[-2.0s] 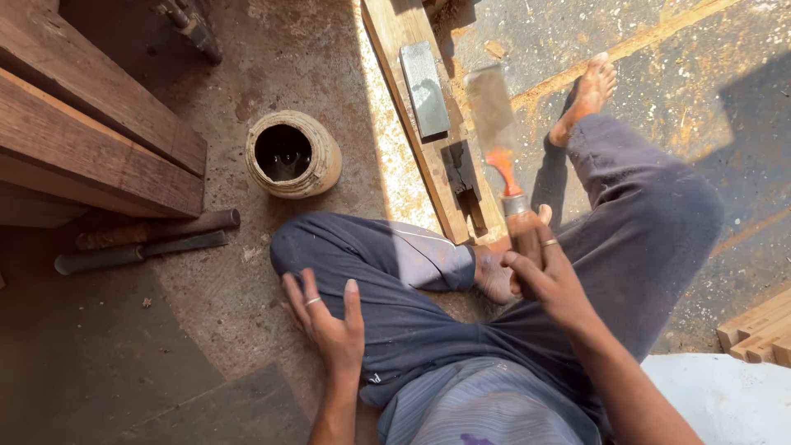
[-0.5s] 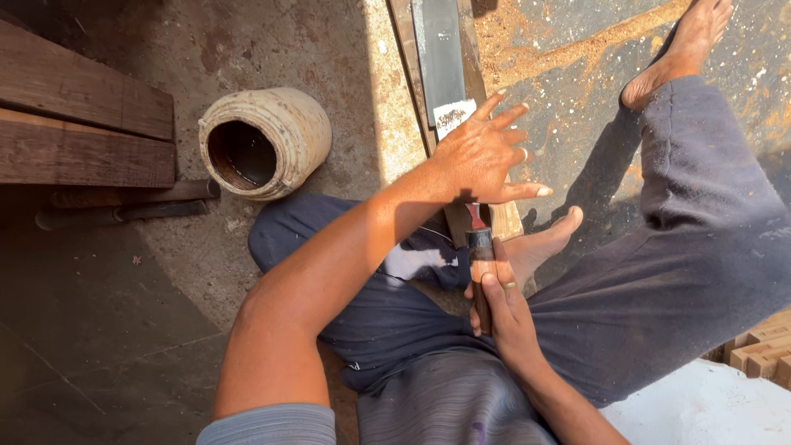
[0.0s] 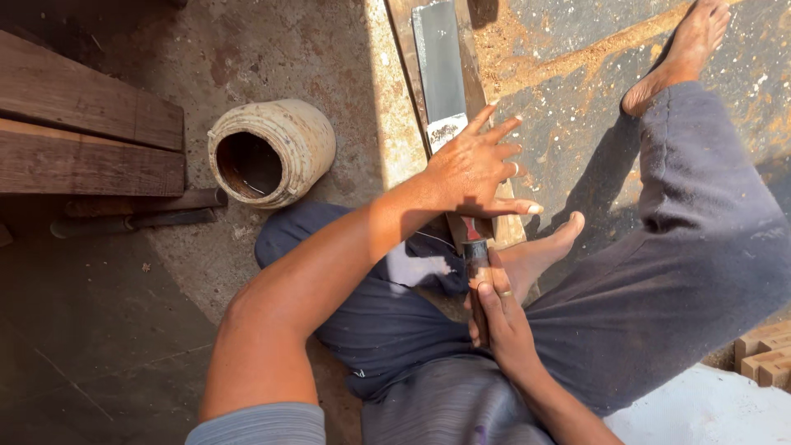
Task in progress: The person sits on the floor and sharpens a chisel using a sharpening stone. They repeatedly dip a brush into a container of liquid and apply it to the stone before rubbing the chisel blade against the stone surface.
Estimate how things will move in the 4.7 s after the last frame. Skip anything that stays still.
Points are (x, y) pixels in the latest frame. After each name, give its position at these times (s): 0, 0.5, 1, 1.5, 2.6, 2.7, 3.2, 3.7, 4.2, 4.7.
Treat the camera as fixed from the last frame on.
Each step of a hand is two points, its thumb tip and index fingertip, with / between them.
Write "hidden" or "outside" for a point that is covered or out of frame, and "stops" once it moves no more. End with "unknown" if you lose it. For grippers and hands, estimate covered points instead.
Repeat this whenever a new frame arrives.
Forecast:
wide chisel with orange neck and wooden handle: (471, 227) (455, 230) (461, 229) (467, 226) (475, 181) (477, 161) (454, 168) (454, 151) (453, 141) (460, 135)
left hand: (533, 200)/(512, 163) (509, 210)/(495, 166) (517, 206)/(496, 166) (530, 206)/(497, 173) (555, 161)/(512, 134) (556, 132)/(514, 106) (531, 158)/(496, 122) (529, 141)/(496, 110) (527, 120)/(494, 93) (534, 114)/(497, 91)
right hand: (487, 282)/(494, 245) (477, 281)/(474, 257) (480, 282)/(483, 251) (486, 281)/(485, 256) (495, 250)/(486, 252) (495, 228)/(478, 247) (471, 232)/(457, 250) (472, 222)/(454, 243) (474, 218)/(453, 235) (479, 217)/(465, 224)

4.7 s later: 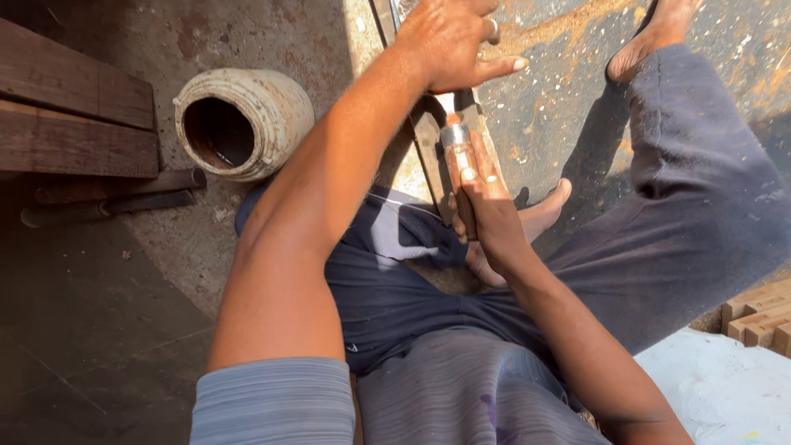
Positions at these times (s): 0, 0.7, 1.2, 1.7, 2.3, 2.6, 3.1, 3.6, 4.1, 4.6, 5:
wide chisel with orange neck and wooden handle: (449, 106) (471, 177) (463, 174) (457, 169) (439, 139) (445, 182) (434, 169) (445, 232) (553, 281) (542, 320) (582, 370)
left hand: (522, 79)/(485, 60) (544, 136)/(504, 111) (532, 135)/(495, 111) (532, 138)/(505, 105) (512, 121)/(490, 84) (512, 160)/(495, 125) (497, 147)/(483, 117) (496, 186)/(503, 146) (466, 278)/(452, 219) (603, 423)/(611, 351) (656, 421)/(635, 392)
right hand: (471, 189)/(458, 199) (489, 230)/(487, 211) (481, 226)/(478, 209) (476, 218)/(467, 215) (455, 213)/(445, 216) (466, 243)/(455, 236) (441, 234)/(436, 232) (450, 310)/(460, 255) (550, 370)/(550, 281) (529, 364)/(524, 336) (533, 356)/(527, 332)

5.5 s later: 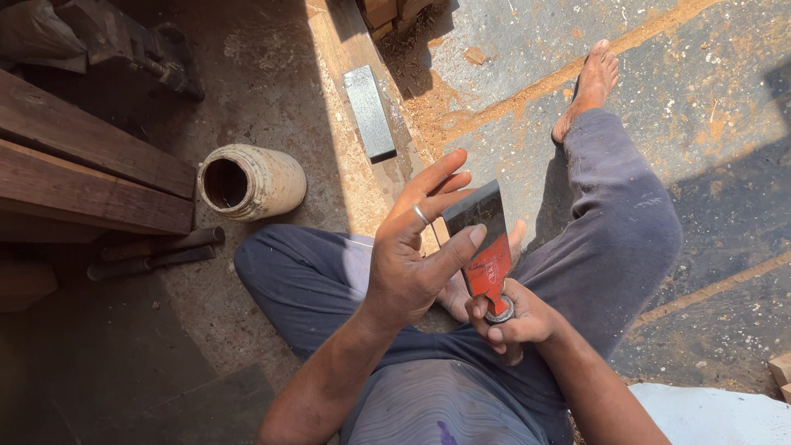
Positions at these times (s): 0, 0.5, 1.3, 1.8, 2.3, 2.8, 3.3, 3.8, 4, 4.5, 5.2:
wide chisel with orange neck and wooden handle: (491, 282) (490, 296) (505, 220) (515, 228) (519, 229) (517, 227) (516, 232) (520, 231) (524, 230) (562, 146) (554, 138)
left hand: (477, 237)/(477, 195) (461, 279)/(456, 237) (412, 235)/(403, 211) (420, 257)/(414, 230) (424, 256)/(419, 228) (423, 254)/(416, 226) (417, 237)/(414, 227) (417, 244)/(415, 221) (420, 246)/(418, 220) (346, 108)/(329, 101) (361, 62)/(308, 31)
right hand: (494, 332)/(482, 312) (490, 329)/(478, 310) (530, 217)/(525, 204) (533, 226)/(533, 211) (531, 224)/(531, 210) (531, 224)/(530, 209) (531, 225)/(532, 212) (534, 227)/(538, 211) (537, 223)/(538, 211) (570, 161)/(583, 136) (553, 150)/(575, 139)

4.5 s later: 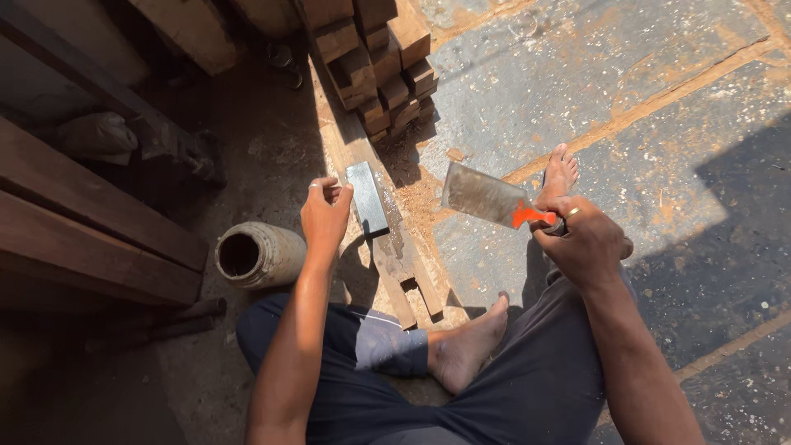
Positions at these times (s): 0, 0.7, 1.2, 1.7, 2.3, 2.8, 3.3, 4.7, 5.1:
wide chisel with orange neck and wooden handle: (526, 215) (519, 208) (521, 215) (517, 214) (519, 202) (449, 262) (458, 243) (348, 275) (342, 263)
grey rectangular sharpening stone: (367, 198) (360, 191) (361, 219) (368, 200) (363, 193) stops
cream plastic jar: (261, 255) (261, 255) (261, 255) (261, 255) (261, 255) (261, 255) (275, 242) (302, 249) (314, 242)
left hand: (350, 187)/(336, 182) (363, 153)/(322, 132) (382, 246)/(345, 226) (396, 233)/(359, 217) (388, 234)/(343, 215) (274, 341)/(255, 338) (274, 262)/(223, 244) (332, 280)/(295, 237) (329, 288)/(321, 230)
right hand: (535, 227)/(542, 206) (520, 218)/(536, 208) (522, 225)/(534, 213) (522, 223)/(529, 210) (510, 212)/(527, 202) (432, 289)/(444, 262) (443, 282)/(454, 261) (365, 292)/(373, 263) (361, 272)/(363, 247)

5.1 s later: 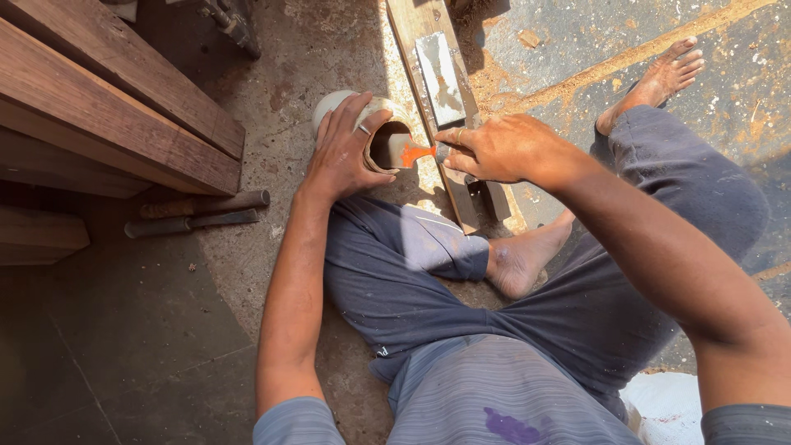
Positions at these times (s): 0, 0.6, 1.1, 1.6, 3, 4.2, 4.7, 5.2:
wide chisel with orange neck and wooden handle: (418, 153) (405, 140) (405, 142) (406, 146) (545, 102) (555, 95) (561, 90) (558, 98)
cream plastic jar: (365, 131) (368, 121) (366, 123) (365, 122) (324, 108) (334, 124) stops
left hand: (389, 185)/(389, 112) (372, 173)/(394, 95) (379, 176)/(399, 103) (384, 178)/(404, 106) (325, 114)/(276, 85) (348, 123)/(343, 108) (356, 113)/(344, 100) (344, 132)/(343, 113)
right hand: (446, 164)/(440, 136) (428, 147)/(426, 120) (424, 154)/(424, 126) (428, 157)/(426, 132) (567, 149)/(580, 103) (570, 140)/(585, 106) (575, 135)/(589, 102) (572, 142)/(586, 109)

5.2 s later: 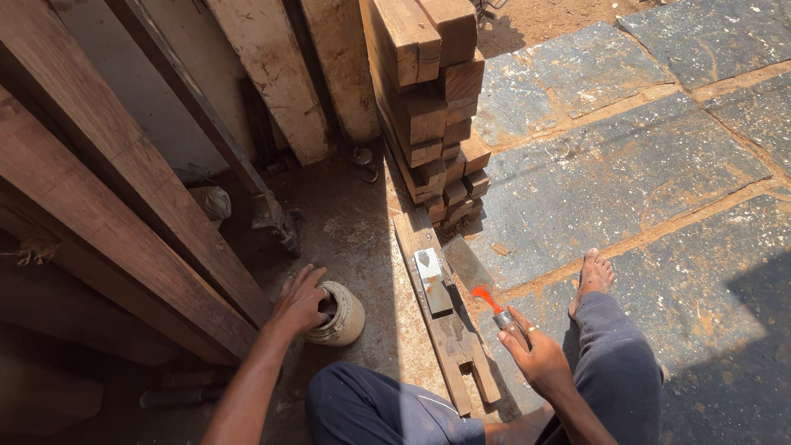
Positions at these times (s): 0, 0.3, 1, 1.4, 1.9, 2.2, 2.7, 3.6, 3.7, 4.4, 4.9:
wide chisel with orange neck and wooden handle: (488, 299) (484, 301) (478, 301) (475, 299) (474, 290) (470, 298) (463, 308) (430, 335) (429, 333) (423, 280) (429, 272)
flat dark metal blade: hidden (301, 298) (233, 315) (266, 341) (242, 319) stops
left hand: (324, 319)/(325, 303) (304, 318)/(292, 304) (201, 330)/(182, 337) (246, 343)/(228, 344) (249, 371)/(238, 364) (296, 405)/(302, 414) (317, 370)/(316, 366) (457, 316)/(451, 304) (457, 313)/(450, 303) (453, 248)/(439, 251) (458, 246)/(443, 253)
right hand: (503, 334)/(512, 307) (501, 338)/(510, 307) (495, 337)/(503, 308) (490, 337)/(499, 307) (487, 326)/(494, 301) (480, 342)/(486, 313) (463, 363)/(478, 326) (441, 369)/(448, 356) (441, 366)/(447, 355) (437, 301)/(442, 298) (442, 293)/(450, 286)

